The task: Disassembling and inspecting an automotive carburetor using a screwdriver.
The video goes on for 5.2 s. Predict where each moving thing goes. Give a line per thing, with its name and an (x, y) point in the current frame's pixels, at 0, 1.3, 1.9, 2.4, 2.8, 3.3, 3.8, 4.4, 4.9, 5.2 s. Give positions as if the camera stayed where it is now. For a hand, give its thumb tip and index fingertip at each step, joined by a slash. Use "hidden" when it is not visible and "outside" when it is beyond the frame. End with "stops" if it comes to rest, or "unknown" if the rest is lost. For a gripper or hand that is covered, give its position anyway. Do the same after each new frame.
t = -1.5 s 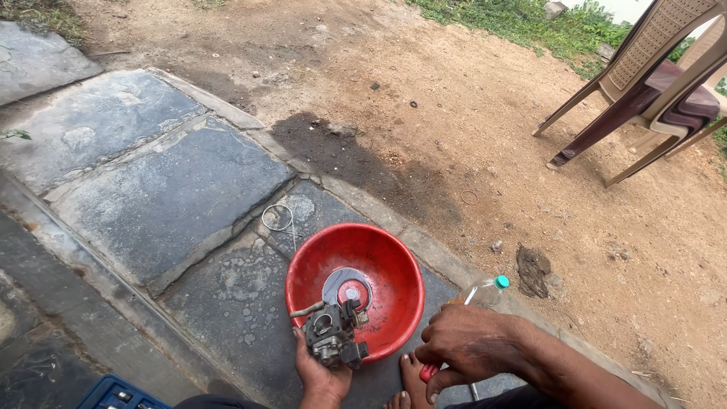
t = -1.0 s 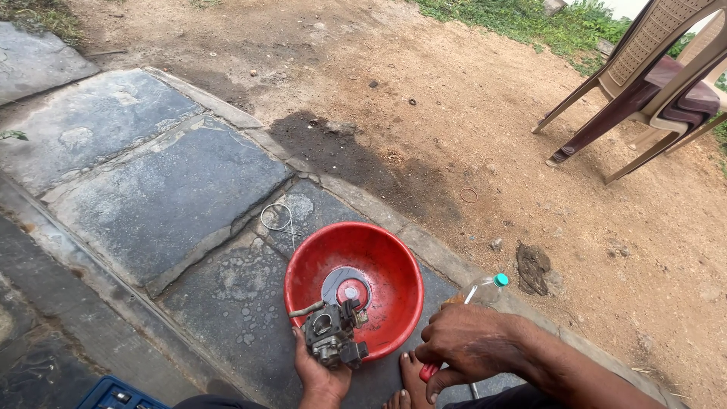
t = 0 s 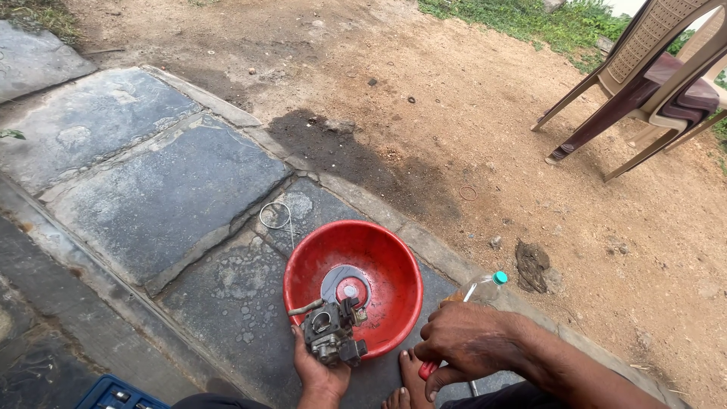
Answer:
grey metal carburetor: (329, 332) (342, 327) (352, 347) (358, 356) (358, 357) (368, 345) (370, 342) stops
red-handled screwdriver: (429, 367) (426, 354) (403, 330) (411, 327) (409, 319) (397, 339) (393, 341) (388, 348) (397, 338) (402, 335)
left hand: (292, 332)/(319, 314) (323, 320)/(334, 306) (312, 338)/(349, 316) (330, 358)/(354, 322) (340, 369)/(357, 326) (394, 372)/(368, 329) (398, 361)/(367, 330) stops
right hand: (432, 401)/(445, 361) (427, 364)/(437, 347) (434, 338)/(406, 342) (431, 350)/(415, 320) (426, 335)/(417, 307) (417, 352)/(406, 325) (406, 360)/(394, 329) (401, 375)/(390, 334) (406, 360)/(399, 321) (412, 358)/(406, 321)

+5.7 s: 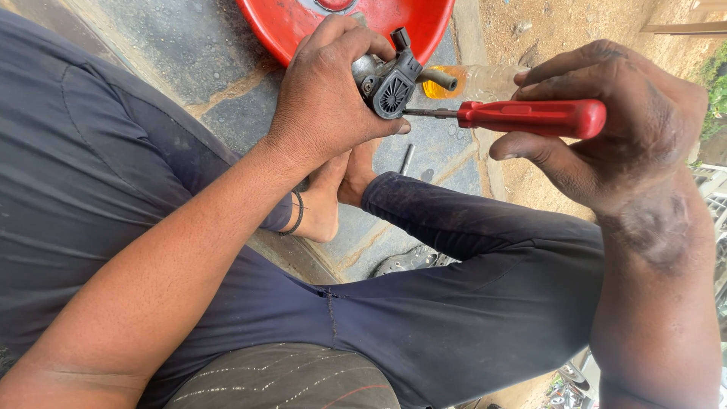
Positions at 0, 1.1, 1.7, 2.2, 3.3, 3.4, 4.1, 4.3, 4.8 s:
grey metal carburetor: (385, 81) (389, 84) (393, 89) (394, 90) (390, 83) (419, 118) (443, 119) (440, 115) (430, 134)
red-handled screwdriver: (502, 116) (509, 118) (494, 129) (492, 133) (636, 77) (605, 91) (507, 138) (508, 136) (512, 131)
left hand: (403, 130)/(387, 58) (405, 132)/(390, 62) (405, 135)/(391, 68) (400, 134)/(392, 73) (402, 131)/(391, 48) (424, 152)/(432, 88) (425, 154)/(463, 123) (409, 177)/(407, 4) (381, 94)/(398, 100)
right hand: (487, 154)/(538, 96) (495, 159)/(552, 98) (476, 159)/(530, 118) (485, 163)/(500, 121) (659, 107)/(679, 72) (548, 102)/(561, 53) (453, 167)/(460, 126) (467, 163)/(477, 127) (473, 170)/(474, 136)

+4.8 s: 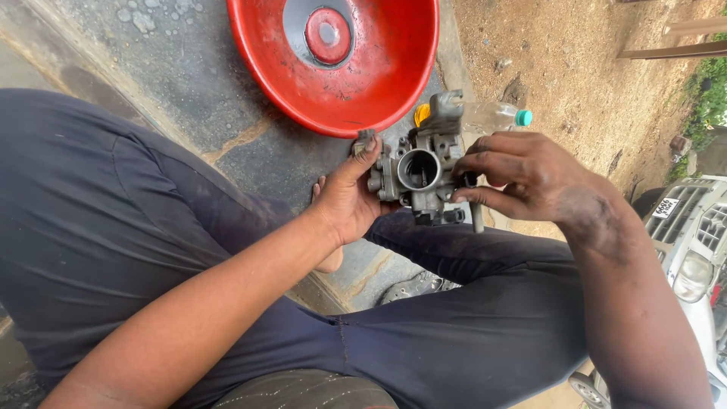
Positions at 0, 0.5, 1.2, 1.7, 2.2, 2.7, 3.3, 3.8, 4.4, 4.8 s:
grey metal carburetor: (418, 170) (402, 169) (397, 167) (390, 161) (390, 160) (384, 153) (389, 155) (380, 154) (371, 153) (372, 151)
red-handled screwdriver: (489, 166) (492, 160) (516, 175) (522, 169) (500, 171) (517, 167) (519, 172) (501, 189) (567, 195) (508, 194)
left hand: (371, 139)/(386, 139) (365, 149)/(387, 137) (359, 137)/(388, 135) (350, 132)/(384, 130) (347, 133)/(380, 132) (340, 126)/(373, 126) (346, 131)/(377, 123) (339, 131)/(374, 130) (332, 147)/(378, 138) (337, 155)/(390, 130)
right hand: (459, 201)/(457, 171) (465, 187)/(458, 153) (586, 216)/(578, 184) (542, 176)/(581, 148) (532, 177)/(558, 153) (545, 177)/(582, 147) (549, 186)/(592, 156) (542, 221)/(560, 206) (597, 243)/(638, 210) (491, 235)/(537, 202)

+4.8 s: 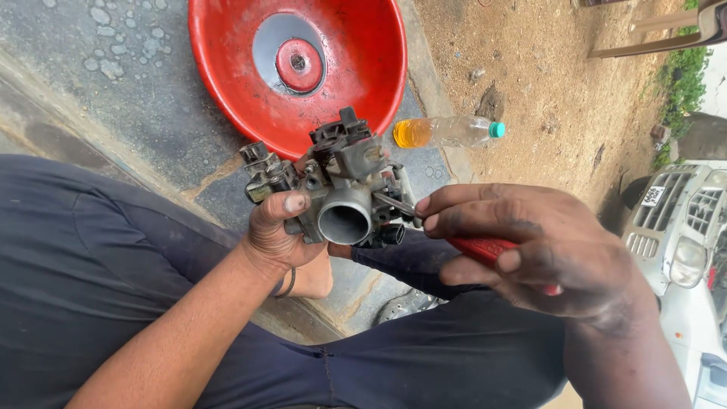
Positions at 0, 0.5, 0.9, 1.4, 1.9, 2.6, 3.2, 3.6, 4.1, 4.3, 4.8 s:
grey metal carburetor: (338, 189) (343, 211) (324, 198) (324, 204) (328, 204) (348, 186) (360, 187) (359, 185) (354, 191) (349, 187) (323, 161)
red-handled screwdriver: (463, 240) (481, 259) (456, 269) (454, 279) (453, 279) (481, 247) (442, 243) (451, 236) (442, 246) (430, 242) (461, 205)
left hand: (299, 201)/(357, 161) (299, 226)/(372, 163) (279, 220)/(364, 156) (285, 224)/(358, 155) (286, 224)/(358, 153) (350, 263)/(351, 151) (372, 264)/(354, 155) (366, 262)/(357, 155) (320, 266)/(358, 155) (299, 243)/(362, 152) (329, 175)/(323, 149)
right hand: (453, 279)/(489, 253) (459, 303)/(478, 266) (456, 316)/(466, 296) (449, 323)/(474, 296) (444, 319)/(466, 297) (502, 297)/(498, 264) (444, 283)/(442, 280) (448, 279)/(458, 264) (440, 294)/(454, 288) (434, 275)/(440, 269) (493, 232)/(484, 202)

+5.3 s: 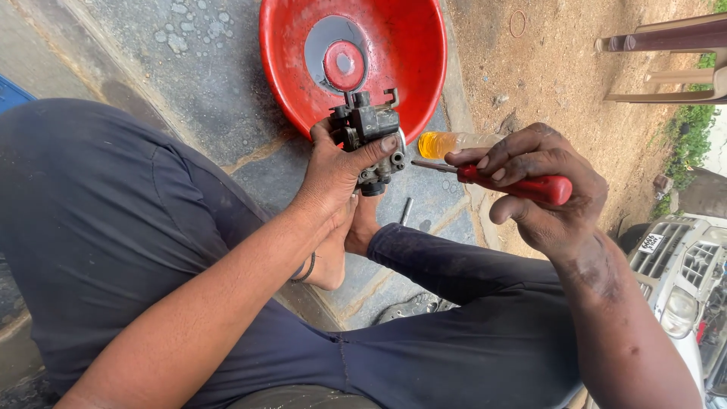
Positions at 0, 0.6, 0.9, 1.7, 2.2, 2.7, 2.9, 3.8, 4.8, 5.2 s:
grey metal carburetor: (370, 140) (370, 139) (370, 140) (422, 122) (436, 118) (424, 150) (423, 150) (436, 159) (405, 162) (405, 167)
red-handled screwdriver: (488, 176) (478, 178) (474, 183) (495, 159) (495, 150) (493, 153) (484, 158) (508, 171) (470, 182) (475, 189)
left hand: (392, 144)/(350, 120) (390, 141)/(347, 113) (390, 141)/(350, 114) (392, 162)/(385, 105) (396, 152)/(372, 108) (408, 166)/(397, 144) (407, 163)/(396, 134) (409, 168)/(419, 130) (388, 155)/(394, 142) (385, 162)/(391, 142)
right hand: (500, 220)/(497, 178) (486, 223)/(485, 179) (475, 228)/(481, 190) (445, 186)/(471, 108) (453, 161)/(496, 94) (451, 194)/(489, 93) (444, 201)/(469, 97) (452, 208)/(468, 137) (432, 214)/(445, 155) (433, 216)/(447, 154)

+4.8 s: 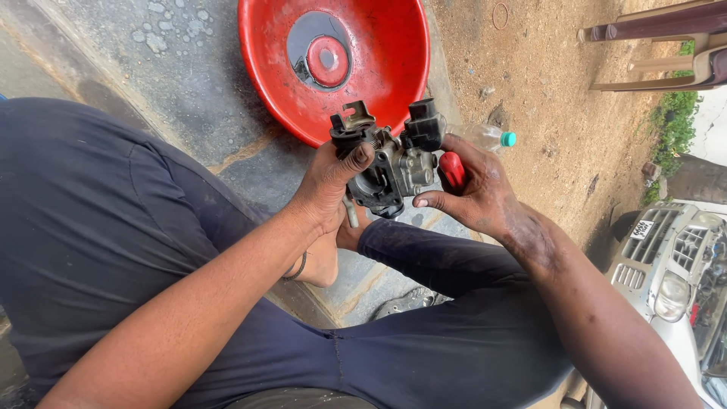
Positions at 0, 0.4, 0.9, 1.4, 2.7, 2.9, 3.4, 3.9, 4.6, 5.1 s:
grey metal carburetor: (386, 159) (385, 164) (369, 151) (355, 147) (383, 160) (383, 160) (380, 155) (374, 154) (317, 146) (331, 145)
red-handled screwdriver: (452, 175) (455, 181) (437, 167) (460, 161) (481, 213) (479, 214) (485, 212) (503, 222) (515, 235) (480, 209)
left hand: (365, 152)/(375, 139) (362, 159)/(371, 140) (329, 134)/(364, 130) (289, 112)/(362, 115) (413, 219)/(377, 129) (412, 221)/(379, 128) (402, 215)/(364, 132) (367, 195)/(347, 129) (277, 107)/(339, 118) (266, 107)/(343, 117)
right hand: (417, 209)/(427, 150) (416, 211)/(426, 148) (402, 204)/(410, 132) (457, 161)/(442, 146) (434, 236)/(442, 169) (435, 239)/(440, 169) (437, 239)/(440, 165) (446, 243)/(452, 164) (483, 242)/(472, 213) (497, 258)/(499, 201)

